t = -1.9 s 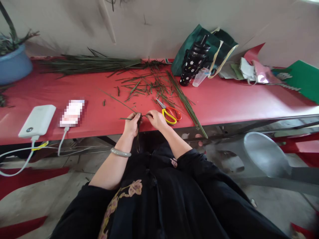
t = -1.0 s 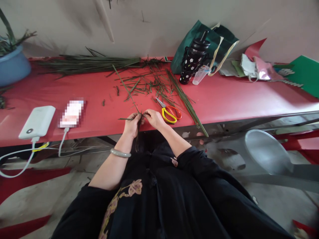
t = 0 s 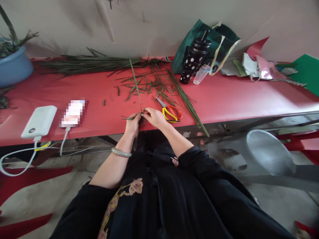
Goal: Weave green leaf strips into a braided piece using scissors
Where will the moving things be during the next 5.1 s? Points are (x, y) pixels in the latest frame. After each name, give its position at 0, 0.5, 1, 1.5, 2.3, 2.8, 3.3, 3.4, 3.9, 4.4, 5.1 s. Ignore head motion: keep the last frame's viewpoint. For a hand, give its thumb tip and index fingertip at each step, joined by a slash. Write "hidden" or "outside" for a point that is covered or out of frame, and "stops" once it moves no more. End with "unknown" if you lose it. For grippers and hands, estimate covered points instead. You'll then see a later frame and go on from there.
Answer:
right hand: (143, 114)/(143, 112) (142, 113)/(142, 114) (142, 111)/(142, 112) (142, 112)/(140, 113) (144, 117)/(144, 117) (143, 116)/(144, 116) (147, 115)/(146, 115) (147, 115)/(146, 115) (147, 113)/(145, 113) (138, 106)/(136, 98) (148, 116)/(146, 116)

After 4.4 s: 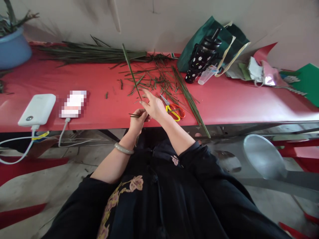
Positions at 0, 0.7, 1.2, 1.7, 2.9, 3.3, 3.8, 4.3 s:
left hand: (148, 111)/(147, 112) (141, 108)/(140, 111) (143, 110)/(142, 109) (140, 109)/(137, 110) (147, 113)/(147, 111) (144, 112)/(143, 111) (147, 115)/(147, 108) (146, 112)/(147, 110)
right hand: (142, 102)/(141, 93) (151, 113)/(150, 112) (146, 111)/(145, 112) (144, 116)/(144, 118) (147, 111)/(145, 110) (143, 117)/(143, 118) (147, 114)/(149, 118) (157, 103)/(156, 106)

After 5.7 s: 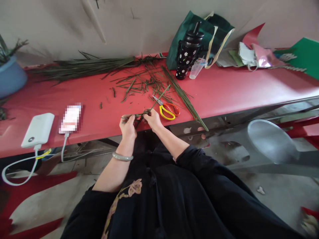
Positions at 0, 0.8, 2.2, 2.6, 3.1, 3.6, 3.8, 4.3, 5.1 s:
green leaf braid with loose strips: (142, 116) (142, 116) (141, 118) (140, 119) (140, 119) (138, 120) stops
left hand: (134, 115)/(130, 116) (130, 112)/(130, 113) (141, 115)/(141, 116) (141, 116)/(141, 117) (139, 115)/(138, 115) (138, 115)/(137, 116) (135, 114)/(134, 117) (139, 114)/(140, 117) (135, 116)/(134, 117)
right hand: (143, 115)/(145, 112) (143, 114)/(144, 112) (146, 110)/(143, 112) (144, 110)/(142, 113) (147, 108)/(145, 113) (140, 117)/(140, 117) (141, 119)/(141, 119) (143, 114)/(142, 113) (143, 112)/(142, 114)

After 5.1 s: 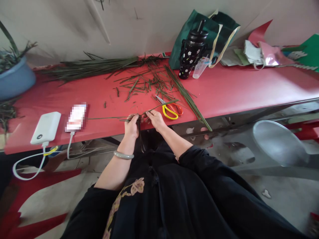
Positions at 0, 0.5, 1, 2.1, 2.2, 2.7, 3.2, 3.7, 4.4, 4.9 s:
left hand: (138, 115)/(137, 116) (141, 115)/(139, 116) (140, 114)/(137, 115) (145, 116)/(145, 116) (143, 115)/(143, 116) (143, 114)/(143, 116) (141, 114)/(140, 115) (143, 115)/(142, 116) stops
right hand: (146, 112)/(145, 113) (149, 110)/(148, 112) (147, 112)/(147, 113) (146, 111)/(147, 114) (145, 112)/(146, 114) (143, 116)/(144, 117) (142, 115)/(143, 116) (144, 118)/(144, 118) (145, 113)/(146, 116) (149, 110)/(148, 111)

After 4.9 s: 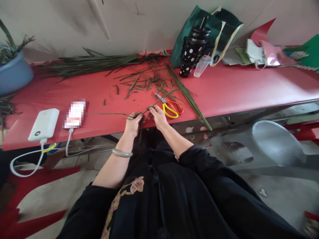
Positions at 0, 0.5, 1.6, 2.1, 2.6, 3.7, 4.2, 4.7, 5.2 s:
left hand: (144, 114)/(142, 114) (145, 116)/(146, 114) (146, 118)/(143, 110) (141, 114)/(139, 111) (143, 117)/(141, 116) (141, 113)/(132, 107) (144, 115)/(143, 115) (144, 117)/(144, 119) (145, 117)/(144, 115)
right hand: (149, 108)/(148, 109) (143, 117)/(145, 121) (146, 116)/(149, 120) (144, 116)/(143, 116) (144, 119)/(140, 112) (148, 110)/(149, 111) (147, 116)/(145, 113) (146, 120)/(140, 115) (148, 116)/(145, 115)

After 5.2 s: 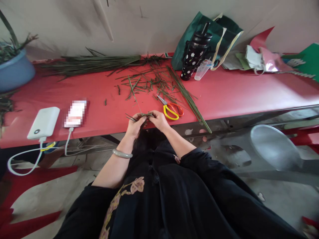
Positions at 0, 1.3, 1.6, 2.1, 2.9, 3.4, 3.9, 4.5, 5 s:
green leaf braid with loose strips: (146, 118) (140, 118) (142, 117) (141, 119) (143, 119) (140, 120) (143, 119) (148, 118) (149, 118)
left hand: (146, 118)/(145, 116) (143, 117)/(140, 115) (144, 116)/(142, 114) (138, 112)/(144, 113) (144, 115)/(142, 116) (141, 112)/(139, 114) (144, 112)/(142, 114) (151, 118)/(151, 119) (152, 120)/(149, 120)
right hand: (149, 117)/(146, 116) (149, 114)/(148, 111) (148, 120)/(144, 116) (147, 117)/(146, 117) (148, 119)/(147, 119) (153, 122)/(152, 123) (154, 123)/(152, 119) (153, 117)/(151, 117) (153, 117)/(152, 117)

